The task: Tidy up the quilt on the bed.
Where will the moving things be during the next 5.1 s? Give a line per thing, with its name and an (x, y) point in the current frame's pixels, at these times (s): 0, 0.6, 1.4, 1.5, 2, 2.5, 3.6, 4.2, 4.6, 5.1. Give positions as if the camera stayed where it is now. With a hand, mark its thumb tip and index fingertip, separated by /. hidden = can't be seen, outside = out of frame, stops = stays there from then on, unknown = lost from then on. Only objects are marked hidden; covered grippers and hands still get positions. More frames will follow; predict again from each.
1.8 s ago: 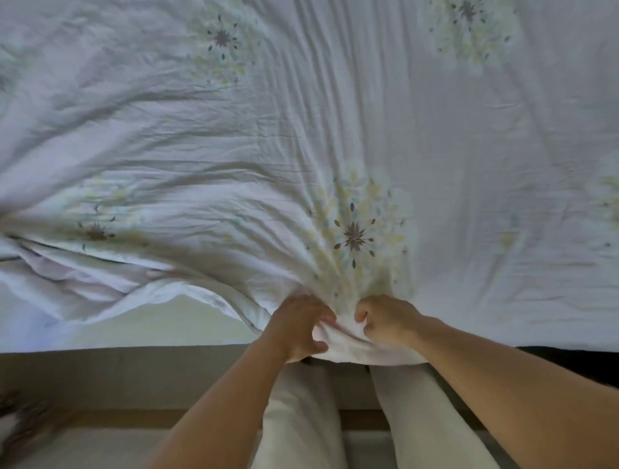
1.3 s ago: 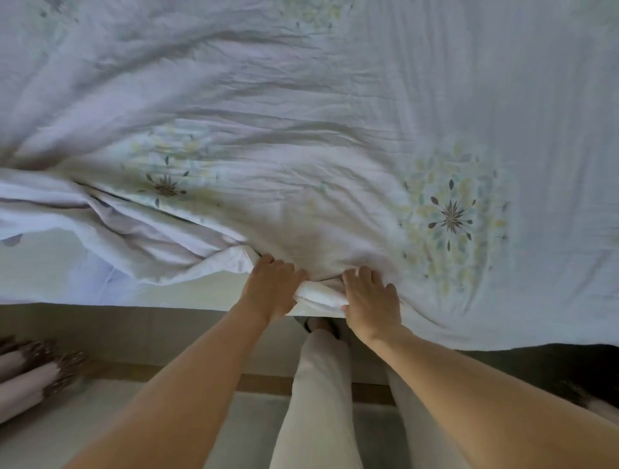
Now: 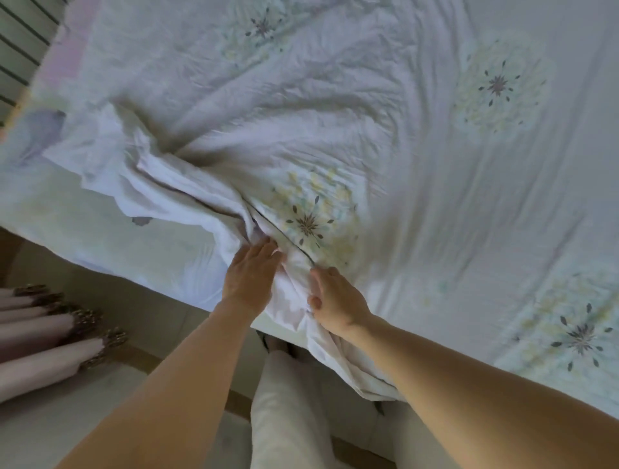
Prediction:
pale lilac quilt with flower print: (377, 174) (292, 159) (249, 126) (244, 121) (199, 104) (181, 100) (147, 129) (135, 144) (106, 107) (112, 92)
left hand: (264, 271)/(282, 246) (194, 306)/(186, 297) (132, 207)/(160, 197) (122, 200)/(155, 184) (82, 204)/(92, 207) (49, 132)/(66, 132) (33, 152)/(60, 165) (14, 136)/(26, 157) (2, 151)/(14, 159) outside/(5, 147)
right hand: (312, 293)/(312, 276) (253, 311)/(246, 311) (193, 232)/(180, 234) (182, 223)/(173, 224) (92, 206)/(100, 215) (79, 202)/(96, 207) (22, 263)/(43, 256) outside/(7, 263) outside outside/(1, 161)

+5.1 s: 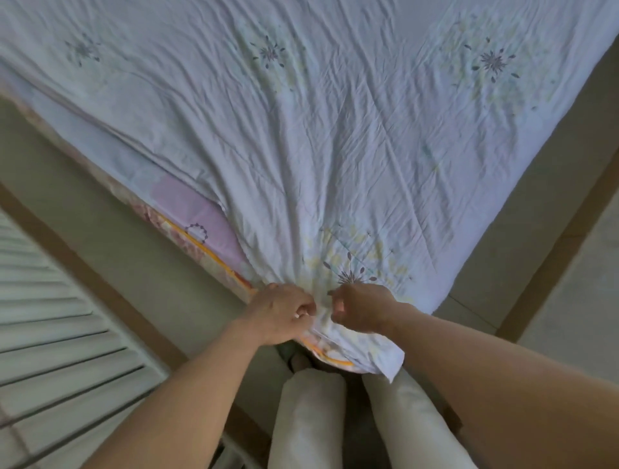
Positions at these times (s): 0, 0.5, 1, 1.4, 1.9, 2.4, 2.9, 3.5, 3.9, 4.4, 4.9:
pale lilac quilt with flower print: (334, 131) (291, 120) (231, 93) (190, 68) (146, 43) (118, 15) (83, 5) outside outside outside outside
left hand: (308, 313)/(316, 312) (214, 170)/(218, 186) (184, 202)/(183, 204) (147, 155)/(147, 162) (92, 140)/(92, 143) (62, 71)/(78, 93) (36, 86)/(38, 95) outside outside outside outside
right hand: (334, 314)/(337, 313) (247, 241)/(255, 221) (224, 247)/(225, 252) (157, 169)/(162, 164) (126, 165)/(127, 165) (62, 115)/(87, 102) (49, 113)/(73, 94) outside/(8, 51) outside outside outside

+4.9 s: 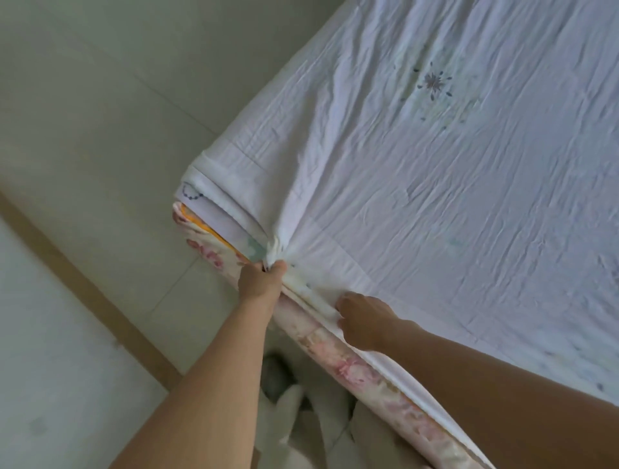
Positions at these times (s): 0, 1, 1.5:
pale lilac quilt with flower print: (445, 189) (341, 119) (350, 109)
left hand: (283, 262)/(279, 272) (170, 189)/(172, 209) (195, 167)/(202, 159)
right hand: (343, 318)/(345, 319) (239, 222)/(237, 224) (226, 207)/(225, 217)

